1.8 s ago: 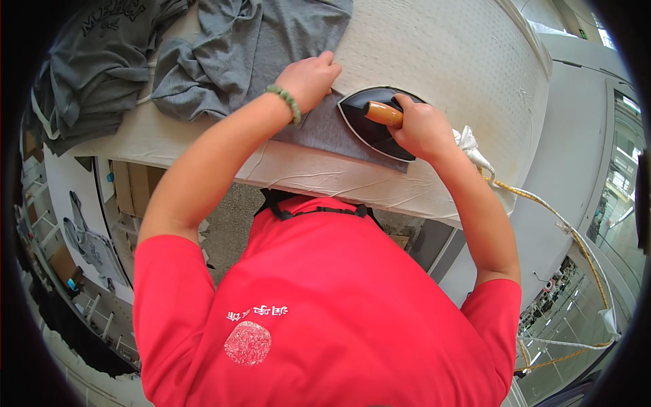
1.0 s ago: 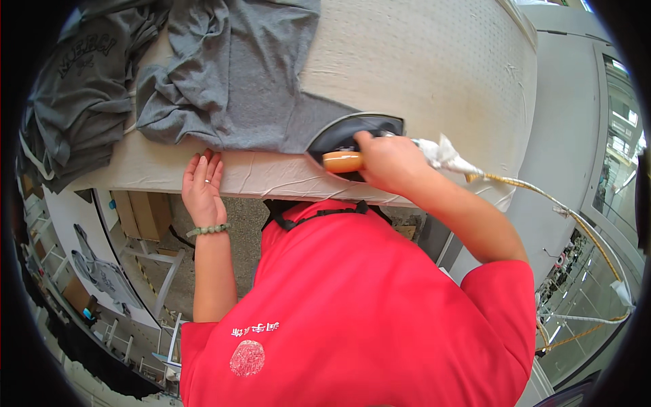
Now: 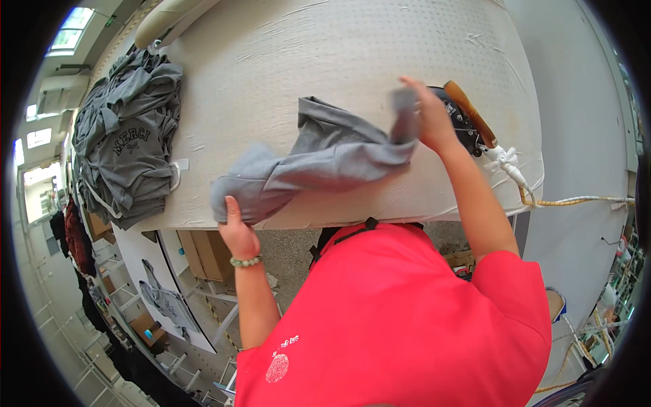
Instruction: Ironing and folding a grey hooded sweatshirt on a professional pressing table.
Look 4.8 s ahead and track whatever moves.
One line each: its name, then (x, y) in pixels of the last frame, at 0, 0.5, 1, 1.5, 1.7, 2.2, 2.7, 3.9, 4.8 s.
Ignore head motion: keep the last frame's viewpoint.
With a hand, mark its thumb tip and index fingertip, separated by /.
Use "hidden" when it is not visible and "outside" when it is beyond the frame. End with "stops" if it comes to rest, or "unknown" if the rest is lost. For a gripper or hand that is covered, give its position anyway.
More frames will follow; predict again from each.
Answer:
grey hooded sweatshirt: (315, 158) (303, 170) (219, 182) (259, 175) (260, 167) (248, 161) (242, 160) (253, 165) (250, 166)
left hand: (228, 198)/(226, 183) (210, 207)/(214, 198) (151, 147)/(143, 139) (277, 138)/(275, 129) (268, 131)/(264, 125) (285, 174)/(288, 168) (299, 148)/(306, 134) (310, 183)/(316, 166) (368, 184)/(375, 166)
right hand: (407, 103)/(413, 78) (356, 140)/(355, 127) (384, 174)/(383, 175) (369, 163)/(372, 165) (384, 155)/(386, 146) (380, 152)/(385, 144) (378, 152)/(383, 144) (333, 178)/(330, 166) (389, 142)/(394, 135)

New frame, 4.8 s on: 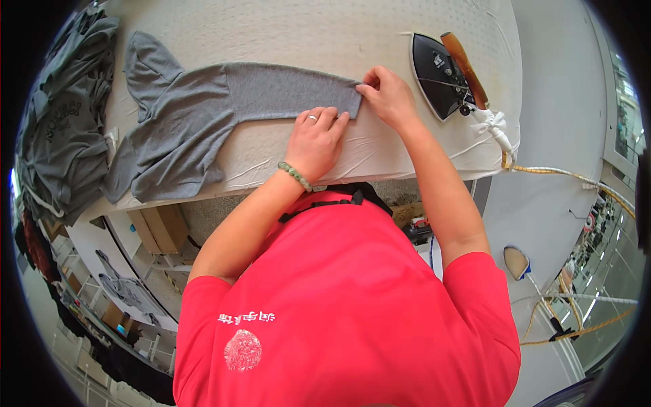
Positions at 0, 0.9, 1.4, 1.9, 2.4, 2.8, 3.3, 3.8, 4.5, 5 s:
black steam iron with wooden handle: (446, 74) (409, 95) (359, 124) (262, 122) (349, 73) (426, 57) (426, 57) (419, 67) (440, 61) (440, 61)
grey hooded sweatshirt: (193, 122) (189, 129) (189, 129) (189, 129) (206, 129) (201, 126) (241, 68) (289, 117) (286, 114) (288, 110)
left hand: (337, 136)/(348, 115) (342, 134)/(349, 116) (300, 126)/(300, 114) (230, 154)/(226, 139) (143, 134)/(135, 133) (137, 130)/(133, 135) (126, 127)/(126, 132) (239, 182)/(232, 180) (235, 182)/(227, 180) (226, 184)/(219, 182)
right hand: (362, 88)/(368, 81) (418, 81)/(424, 69) (370, 112)/(379, 99) (277, 123)/(293, 107) (365, 61)/(384, 61) (378, 59)/(382, 38) (497, 110)/(498, 105) (430, 67)/(449, 37) (369, 128)/(372, 123) (370, 133)/(372, 123)

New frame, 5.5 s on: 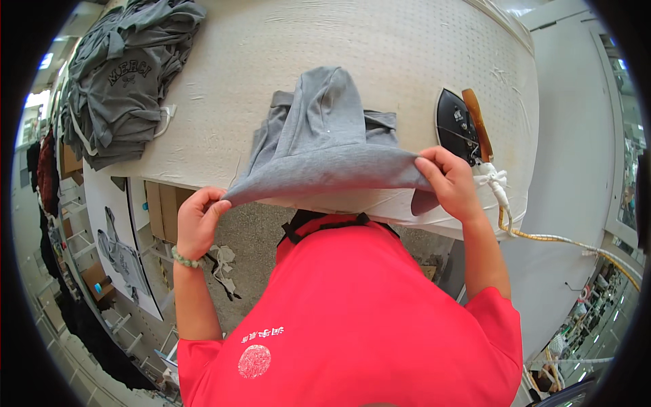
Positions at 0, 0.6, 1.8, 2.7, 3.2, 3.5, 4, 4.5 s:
grey hooded sweatshirt: (325, 142) (309, 144) (388, 65) (306, 88) (303, 89) (292, 97) (301, 95) (302, 94)
left hand: (225, 202)/(225, 200) (244, 208)/(245, 206) outside (262, 31)/(272, 30) (281, 145)/(288, 136) (187, 138)/(190, 136) (222, 141)/(230, 137) (237, 117)/(230, 110)
right hand: (420, 165)/(416, 161) (336, 100)/(337, 97) (474, 185)/(472, 187) (236, 160)/(240, 157) (248, 185)/(249, 179) (335, 158)/(347, 157) (359, 139)/(362, 136) (347, 164)/(352, 154)

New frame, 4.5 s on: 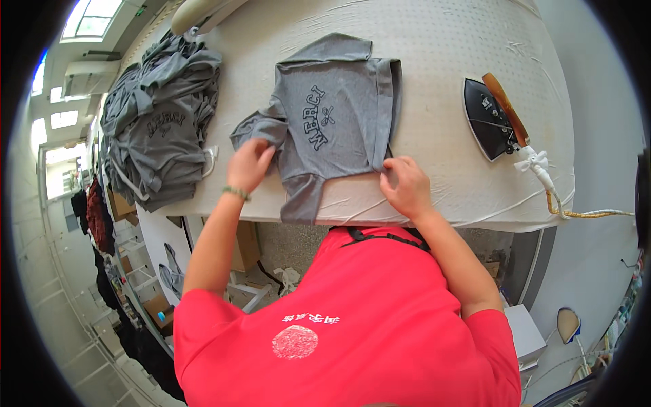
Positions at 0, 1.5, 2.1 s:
grey hooded sweatshirt: (328, 117) (341, 111) (343, 116)
left hand: (273, 151)/(265, 145) (392, 52)/(397, 53) (381, 64)/(385, 58)
right hand: (385, 176)/(388, 165) (385, 184)/(395, 179) (386, 68)/(397, 72)

